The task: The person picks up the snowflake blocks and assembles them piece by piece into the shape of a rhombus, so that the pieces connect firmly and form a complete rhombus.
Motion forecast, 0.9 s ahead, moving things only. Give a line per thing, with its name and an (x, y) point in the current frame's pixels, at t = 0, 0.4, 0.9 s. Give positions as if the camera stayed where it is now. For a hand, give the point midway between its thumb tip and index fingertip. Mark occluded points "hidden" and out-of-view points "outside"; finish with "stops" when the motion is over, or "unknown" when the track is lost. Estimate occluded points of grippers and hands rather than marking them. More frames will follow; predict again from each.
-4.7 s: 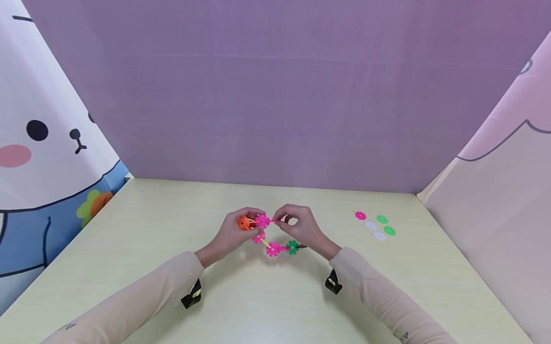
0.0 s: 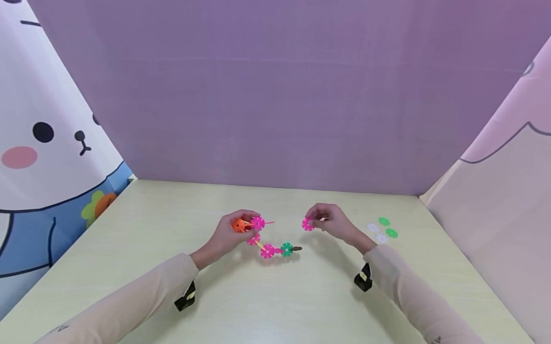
pink snowflake block: (307, 225) (292, 225) (282, 222)
right hand: (306, 221) (290, 221) (280, 219)

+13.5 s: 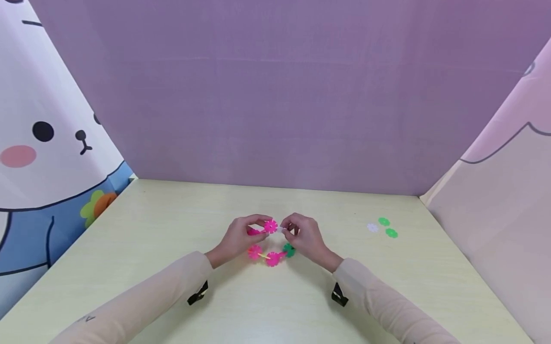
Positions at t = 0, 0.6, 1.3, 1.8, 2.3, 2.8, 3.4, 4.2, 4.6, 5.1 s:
right hand: (279, 230) (279, 230) (277, 228) (275, 227) (286, 227) (322, 225) (360, 224) (371, 228) (374, 227) (375, 225)

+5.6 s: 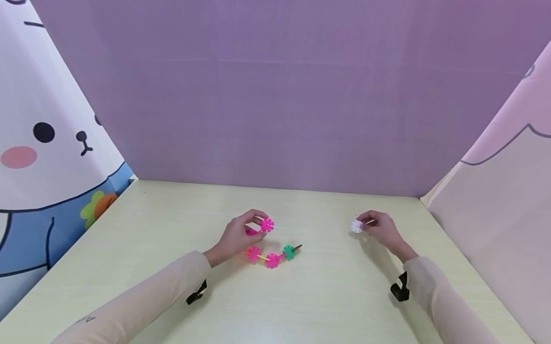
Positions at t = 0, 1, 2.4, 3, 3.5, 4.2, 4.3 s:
white snowflake block: (356, 226) (307, 239) (287, 236) (285, 235) stops
right hand: (359, 224) (309, 235) (288, 231) (286, 231) (284, 230) (286, 229) (290, 228)

